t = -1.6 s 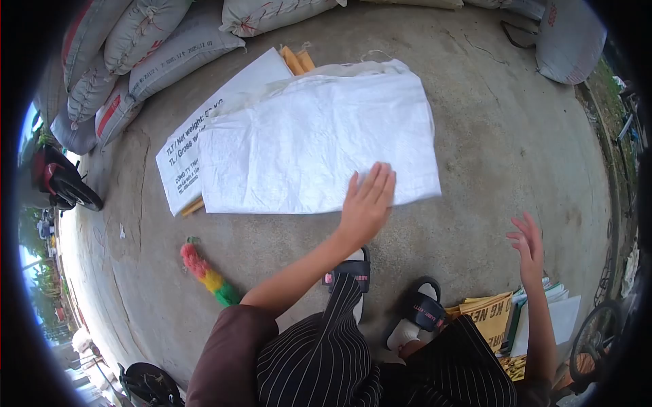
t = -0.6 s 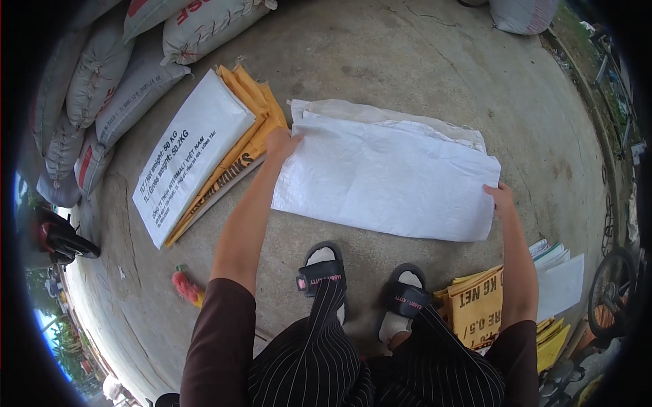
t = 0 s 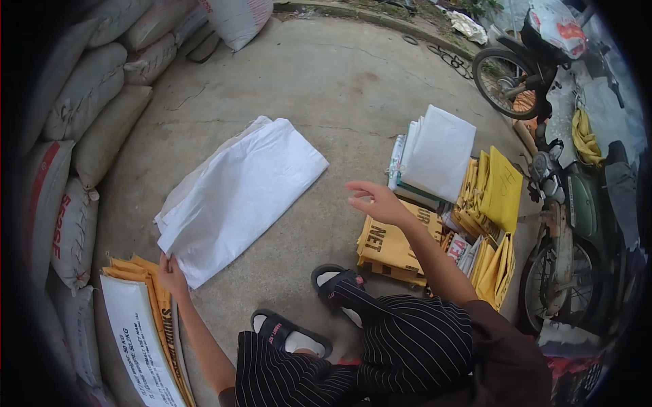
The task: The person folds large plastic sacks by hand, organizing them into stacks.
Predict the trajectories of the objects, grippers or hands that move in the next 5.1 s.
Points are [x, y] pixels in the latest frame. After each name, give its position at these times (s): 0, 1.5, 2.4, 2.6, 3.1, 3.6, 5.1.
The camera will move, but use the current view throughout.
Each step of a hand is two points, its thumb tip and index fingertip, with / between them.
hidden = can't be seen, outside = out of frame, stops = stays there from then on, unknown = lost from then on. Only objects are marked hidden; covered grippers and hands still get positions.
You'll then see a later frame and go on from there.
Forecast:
white woven sack with blue logo: [242, 195] [255, 241] [216, 202] [216, 209] [226, 210] [198, 193] [193, 271]
left hand: [172, 257]/[168, 250] [246, 352]/[227, 350] [145, 236]/[127, 233] [179, 261]/[149, 268] [241, 290]/[215, 287] [209, 228]/[183, 224] [160, 390]/[159, 391]
right hand: [350, 202]/[350, 186] [362, 196]/[362, 189] [315, 183]/[320, 188] [288, 262]/[299, 271] [312, 185]/[315, 188] [243, 182]/[239, 178] [269, 282]/[254, 281]

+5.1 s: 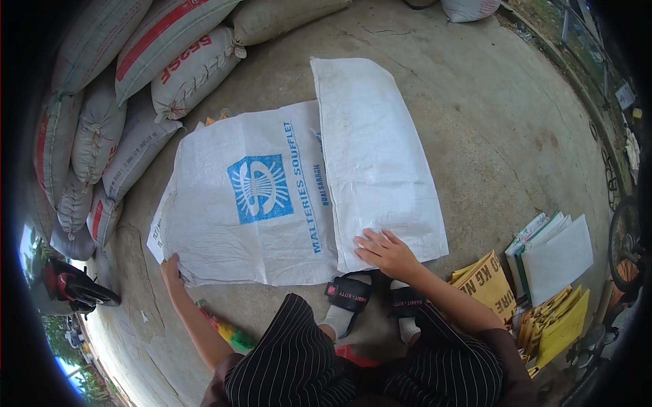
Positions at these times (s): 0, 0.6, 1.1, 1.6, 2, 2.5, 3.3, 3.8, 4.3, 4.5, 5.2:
white woven sack with blue logo: [306, 188] [293, 192] [290, 189] [276, 200] [299, 183] [300, 188] [319, 185] [321, 187] [328, 185] [338, 179] [373, 174]
left hand: [176, 254]/[174, 252] [151, 232]/[160, 218] [151, 238]/[158, 227] [211, 270]/[202, 236] [295, 279]/[278, 235] [335, 239]/[316, 215] [264, 173]/[255, 170] [242, 163]/[241, 169] [267, 222]/[264, 228] [267, 202]/[265, 201] [300, 224]/[315, 208]
right hand: [375, 257]/[363, 246] [379, 262]/[378, 241] [285, 199]/[285, 178] [256, 230]/[253, 207] [251, 189]/[246, 185] [305, 164]/[313, 164] [339, 163]/[344, 160] [330, 178]/[334, 163] [413, 188]/[430, 181] [429, 189]/[435, 187] [467, 202]/[457, 189]

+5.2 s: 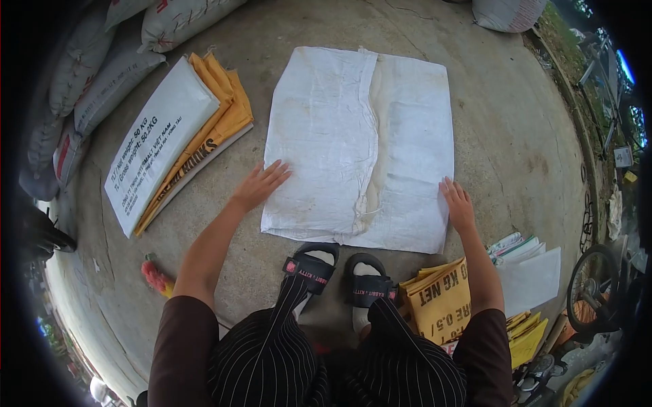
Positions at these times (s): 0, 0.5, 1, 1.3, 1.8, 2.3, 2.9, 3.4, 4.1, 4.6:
white woven sack with blue logo: [360, 148] [363, 150] [362, 159] [355, 179] [347, 187] [348, 187] [354, 193] [352, 196] [350, 215] [348, 189]
left hand: [268, 186]/[288, 171] [267, 191]/[285, 173] [270, 189]/[266, 189] [263, 213]/[256, 216] [264, 204]/[244, 187] [274, 171]/[266, 156] [244, 184]/[244, 178] [235, 170]/[248, 190] [257, 185]/[255, 178] [276, 177]/[262, 170]
right hand: [451, 202]/[444, 185] [452, 199]/[447, 192] [458, 215]/[457, 223] [444, 236]/[443, 240] [439, 205]/[460, 192] [428, 188]/[437, 177] [450, 201]/[454, 192] [460, 209]/[456, 206] [443, 208]/[457, 193] [432, 207]/[441, 211]

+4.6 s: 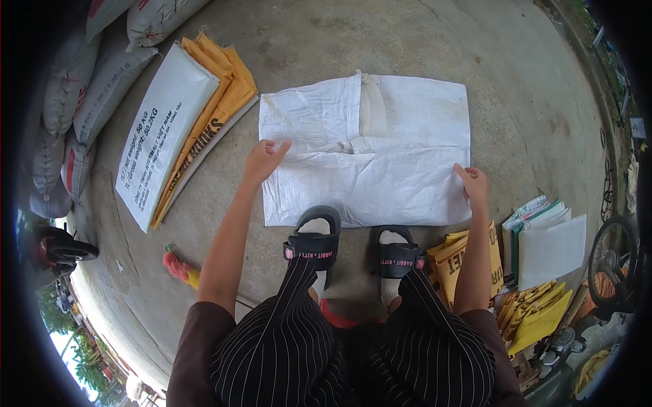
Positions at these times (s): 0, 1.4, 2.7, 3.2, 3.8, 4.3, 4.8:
white woven sack with blue logo: [367, 153] [380, 123] [370, 129] [368, 139] [367, 140] [367, 151] [367, 184]
left hand: [288, 148]/[272, 142] [261, 205]/[287, 164] [282, 173]/[273, 172] [281, 151]/[263, 120] [275, 135]/[268, 132] [241, 136]/[258, 132] [265, 165]/[265, 152]
right hand: [456, 168]/[466, 172] [474, 197]/[472, 203] [461, 165]/[473, 164] [451, 157]/[471, 136] [464, 140]/[468, 139] [485, 148]/[472, 144] [466, 173]/[471, 168]

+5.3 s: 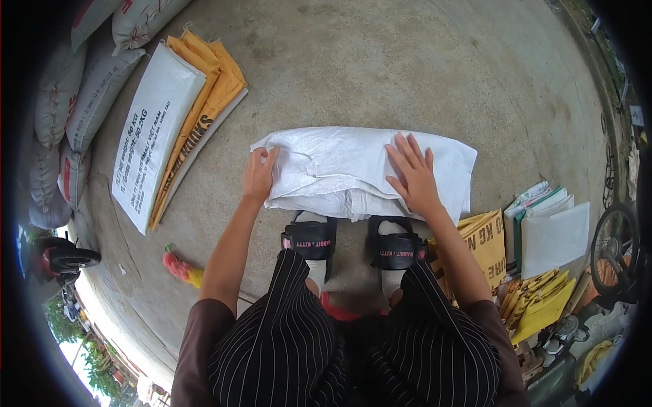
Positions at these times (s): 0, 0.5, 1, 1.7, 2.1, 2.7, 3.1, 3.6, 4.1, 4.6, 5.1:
white woven sack with blue logo: [365, 173] [358, 172] [364, 176] [294, 180] [293, 175] [292, 167] [298, 171] [306, 166] [435, 203] [512, 290] [492, 281]
left hand: [269, 163]/[276, 149] [366, 171]/[371, 141] [361, 183]/[361, 157] [349, 190]/[352, 165] [345, 209]/[338, 187] [275, 190]/[245, 172] [271, 202]/[250, 193] [261, 186]/[253, 181] [371, 180]/[388, 149] [556, 286]/[586, 269] [484, 272]/[509, 253]
right hand: [394, 176]/[401, 145] [414, 184]/[417, 155] [464, 171]/[465, 174] [298, 170]/[310, 167] [303, 180]/[324, 138] [298, 180]/[306, 143] [319, 161]/[320, 133] [348, 170]/[355, 166] [455, 260]/[457, 224] [488, 300]/[491, 288] [474, 312]/[476, 309]

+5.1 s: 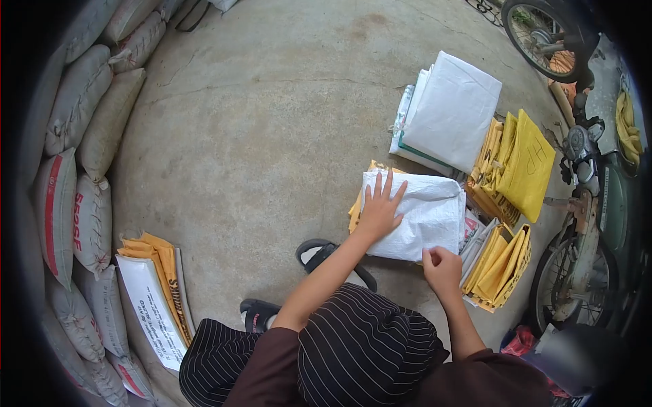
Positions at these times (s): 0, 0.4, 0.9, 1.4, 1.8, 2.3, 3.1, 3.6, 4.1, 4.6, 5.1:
white woven sack with blue logo: [414, 216] [405, 209] [407, 207] [411, 207] [394, 195] [353, 215] stops
white Intermalt printed sack: [151, 310] [151, 310] [151, 310] [151, 310] [151, 310] [150, 320] [174, 300] [218, 262] [136, 198] [203, 221] [221, 221]
left hand: [402, 216]/[403, 181] [407, 211]/[410, 185] [382, 208]/[358, 199] [379, 200]/[358, 188] [374, 201]/[355, 187] [154, 280]/[148, 280] [215, 286]/[200, 275] [181, 302]/[177, 309] [112, 246]/[111, 243] [178, 289]/[181, 282] [209, 266]/[209, 264]
right hand: [419, 255]/[422, 250] [411, 211]/[417, 185] [412, 208]/[424, 182] [455, 203]/[470, 202] [437, 190]/[455, 190] [393, 197]/[403, 155] [188, 227]/[192, 210] [259, 185]/[259, 176] [251, 55]/[254, 44] [319, 176]/[311, 175] [315, 265]/[302, 263]

